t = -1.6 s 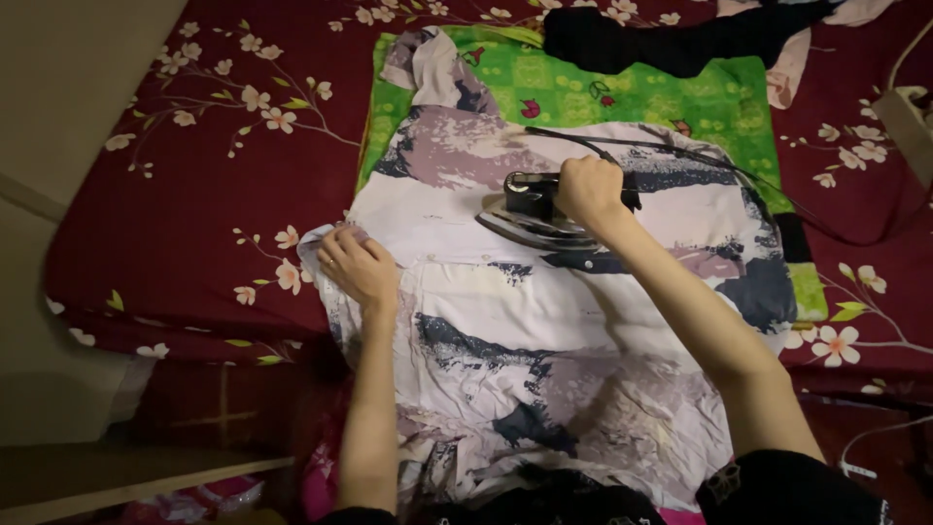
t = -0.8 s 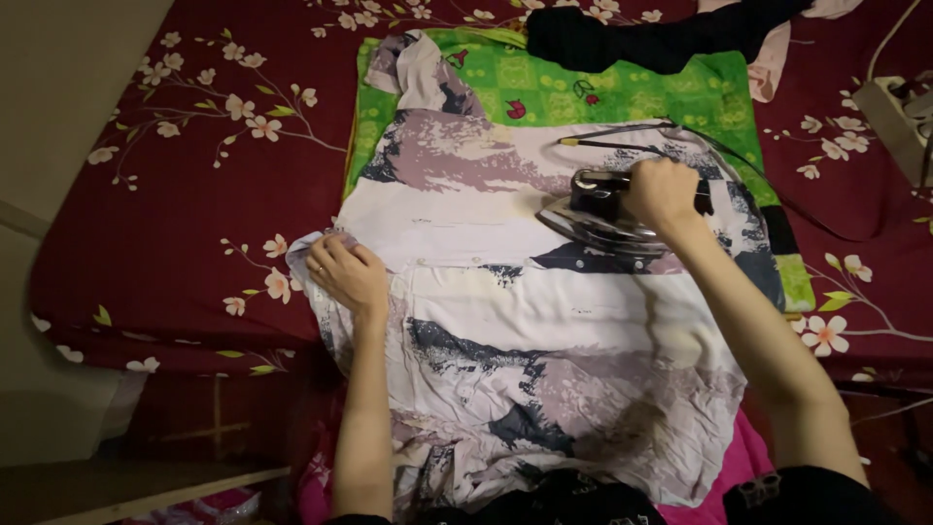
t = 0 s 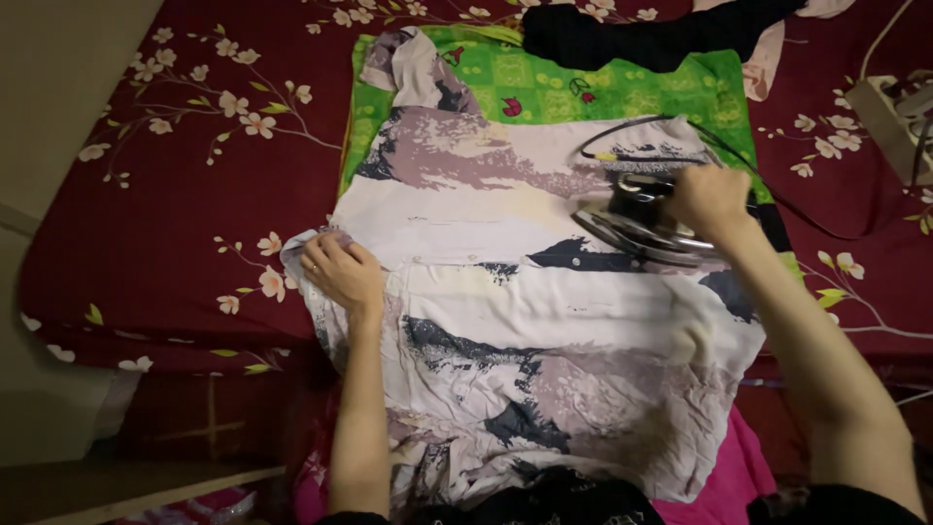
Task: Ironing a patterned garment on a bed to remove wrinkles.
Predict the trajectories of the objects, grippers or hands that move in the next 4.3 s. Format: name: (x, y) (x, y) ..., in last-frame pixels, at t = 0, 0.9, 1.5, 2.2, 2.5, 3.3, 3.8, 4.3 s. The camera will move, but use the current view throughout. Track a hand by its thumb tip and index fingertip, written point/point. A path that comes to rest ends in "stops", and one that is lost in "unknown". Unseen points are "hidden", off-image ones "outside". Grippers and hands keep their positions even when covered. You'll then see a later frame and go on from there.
black and silver clothes iron: (653, 217) (704, 243) (667, 232) (643, 219) (636, 214) (618, 219) (624, 210) (596, 192)
right hand: (671, 199)/(685, 193) (723, 223)/(742, 216) (699, 210)/(706, 209) (664, 180)/(668, 179) (644, 178)/(654, 181) (613, 176)/(624, 179) (616, 171)/(625, 174) (594, 154)/(608, 161)

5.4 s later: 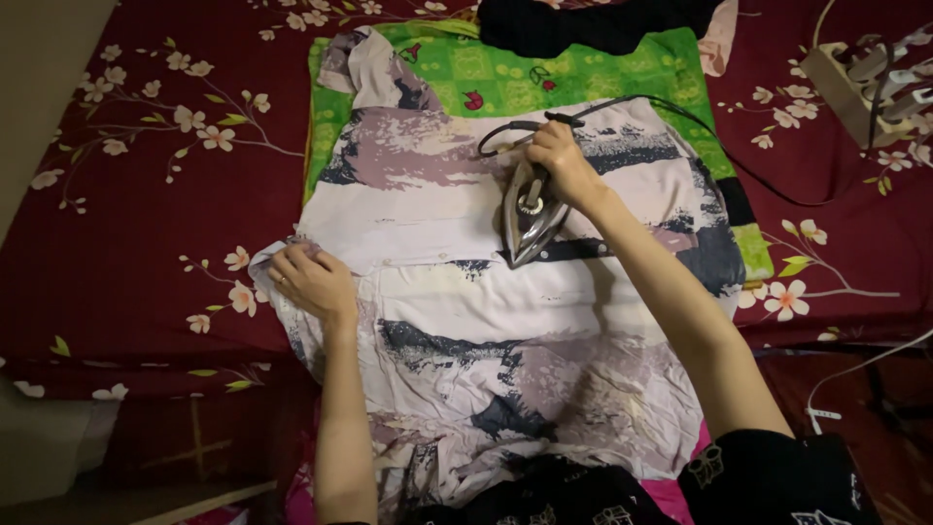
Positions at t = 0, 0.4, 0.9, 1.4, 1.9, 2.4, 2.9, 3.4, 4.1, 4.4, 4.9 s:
black and silver clothes iron: (535, 201) (529, 203) (528, 206) (534, 188) (516, 182) (486, 202) stops
right hand: (520, 157)/(533, 165) (516, 163)/(528, 168) (516, 163)/(528, 170) (522, 148)/(537, 152) (502, 139)/(519, 145) (465, 161)/(481, 162) (463, 166)/(480, 171) (459, 170)/(476, 173) (510, 172)/(485, 140) (562, 222)/(573, 190) (682, 224)/(704, 220)

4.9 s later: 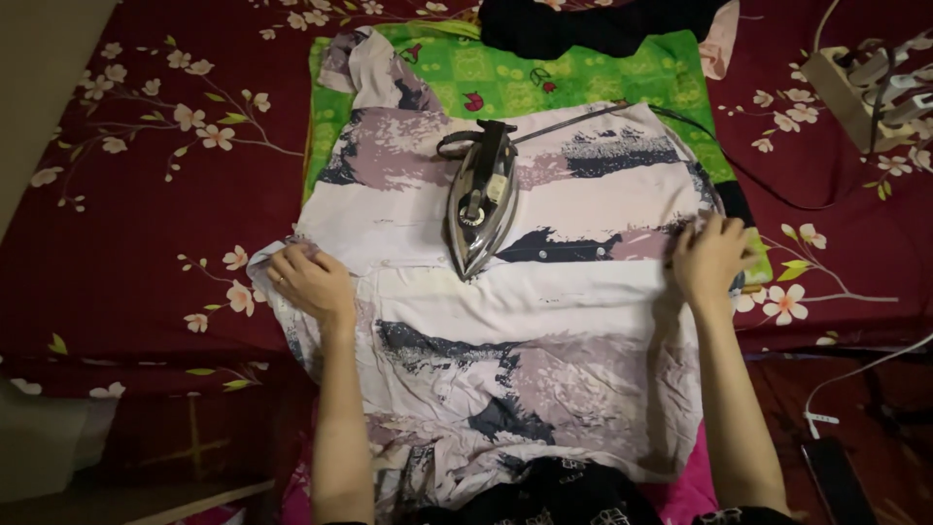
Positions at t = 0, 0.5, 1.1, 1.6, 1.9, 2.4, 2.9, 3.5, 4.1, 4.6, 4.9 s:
black and silver clothes iron: (481, 204) (481, 204) (481, 204) (475, 209) (479, 208) (475, 191) (441, 197) stops
left hand: (308, 258)/(307, 254) (309, 260)/(306, 255) (308, 260)/(307, 254) (307, 260)/(303, 255) (309, 259)/(304, 256) (309, 260)/(305, 255) (313, 259)/(309, 251) (366, 275)/(369, 276) (361, 275)/(366, 273) (357, 294)/(361, 278) (364, 291)/(363, 268)
right hand: (681, 228)/(703, 224) (688, 234)/(712, 231) (604, 212)/(628, 182) (458, 185)/(450, 175) (459, 174)/(467, 173) (462, 151)/(474, 151) (421, 158)/(432, 155) (448, 230)/(440, 207) (458, 268)/(463, 267) (456, 156)/(433, 135) (445, 162)/(423, 143)

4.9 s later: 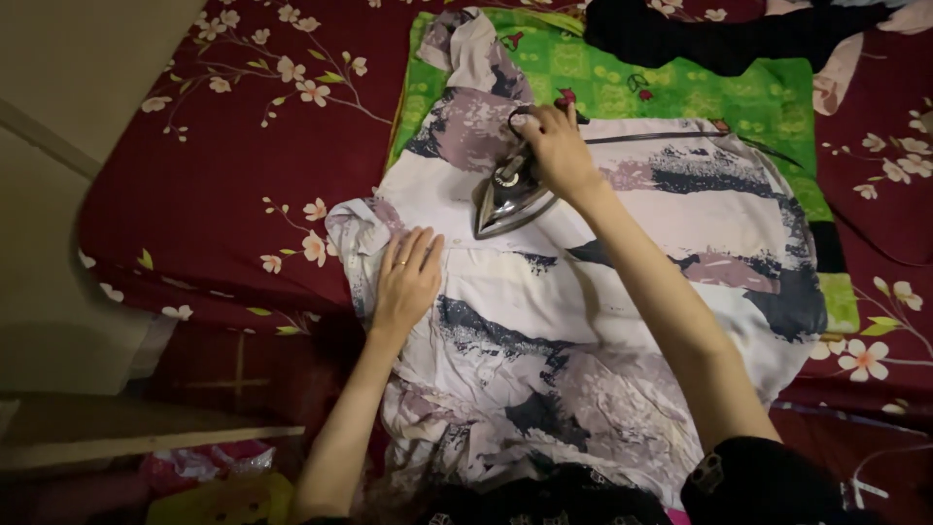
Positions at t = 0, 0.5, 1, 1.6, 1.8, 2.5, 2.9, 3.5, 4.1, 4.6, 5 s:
black and silver clothes iron: (520, 179) (514, 189) (517, 182) (519, 181) (520, 180) (506, 199) (501, 198) (501, 197) (505, 190) (497, 181) (470, 187)
left hand: (437, 261)/(441, 239) (426, 265)/(428, 239) (457, 255)/(457, 253) (466, 247)/(465, 248) (467, 249)/(464, 251) (445, 256)/(440, 252) (429, 236)/(414, 235) (384, 204)/(373, 195) (374, 208)/(368, 198) (347, 223)/(351, 205) (345, 224)/(351, 206)
right hand: (535, 151)/(518, 128) (509, 154)/(509, 150) (515, 145)/(516, 141) (513, 144)/(519, 140) (513, 145)/(519, 140) (500, 161)/(506, 159) (495, 158)/(502, 158) (489, 154)/(495, 156) (499, 148)/(505, 151) (495, 135)/(500, 140) (462, 141)/(473, 147)

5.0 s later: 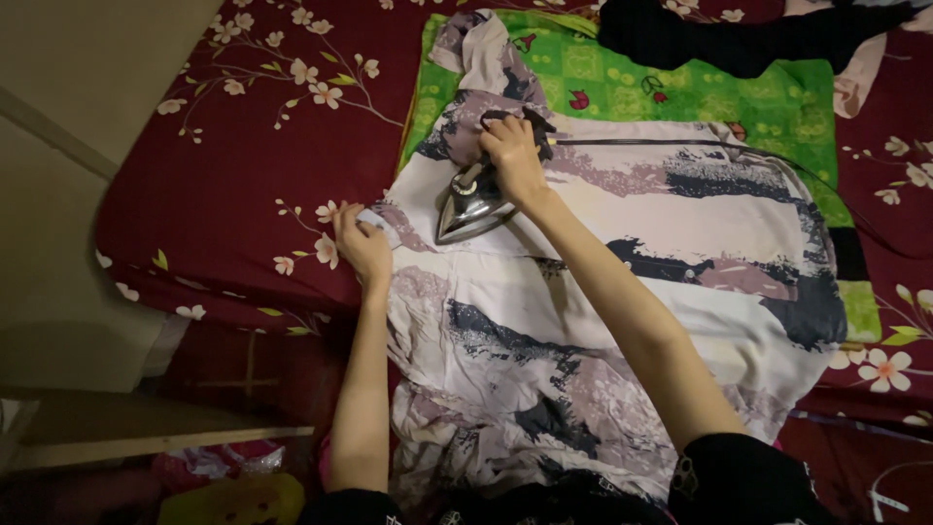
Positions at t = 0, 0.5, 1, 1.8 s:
black and silver clothes iron: (483, 191) (470, 199) (470, 190) (455, 187)
right hand: (475, 145)/(486, 151) (457, 155)/(469, 160) (473, 149)/(476, 149) (468, 161)/(472, 160)

